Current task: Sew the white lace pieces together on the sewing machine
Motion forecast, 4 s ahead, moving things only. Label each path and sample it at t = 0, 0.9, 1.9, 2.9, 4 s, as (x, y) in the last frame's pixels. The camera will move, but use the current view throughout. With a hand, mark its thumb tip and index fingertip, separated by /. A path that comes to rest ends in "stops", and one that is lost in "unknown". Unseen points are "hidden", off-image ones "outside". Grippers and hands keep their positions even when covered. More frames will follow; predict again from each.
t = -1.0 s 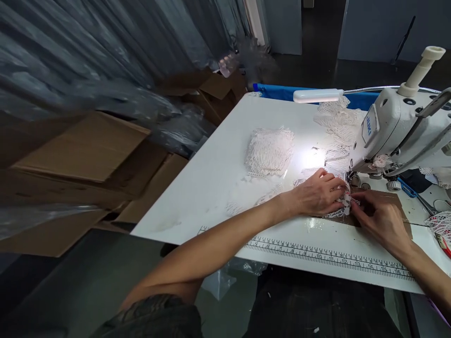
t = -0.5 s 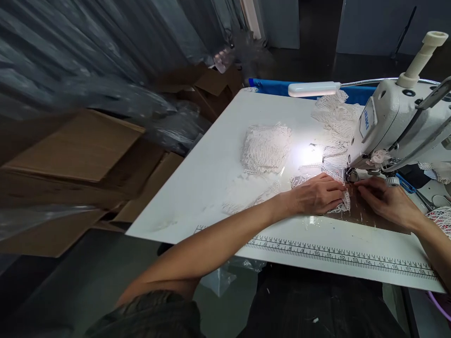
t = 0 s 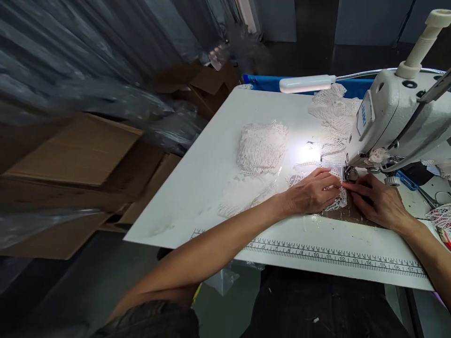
left hand: (338, 191)/(337, 195) (339, 193)/(340, 194) (339, 195)/(341, 188) (340, 184)/(342, 182) (339, 186)/(342, 184)
right hand: (353, 194)/(343, 183) (355, 202)/(341, 197) (355, 203)/(341, 196) (354, 200)/(342, 190) (354, 200)/(342, 192)

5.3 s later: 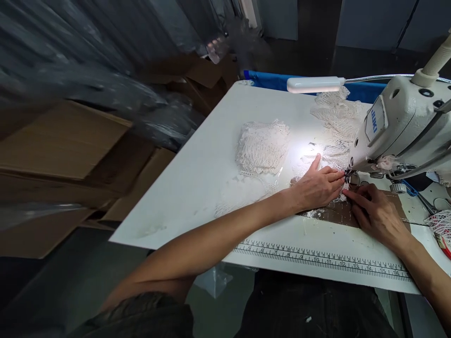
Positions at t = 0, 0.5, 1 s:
white lace piece: (329, 180) (328, 170) (331, 178)
left hand: (343, 187)/(344, 184) (344, 181)/(342, 176) (338, 164)/(333, 167)
right hand: (355, 202)/(344, 192) (355, 197)/(344, 185) (367, 191)/(359, 187)

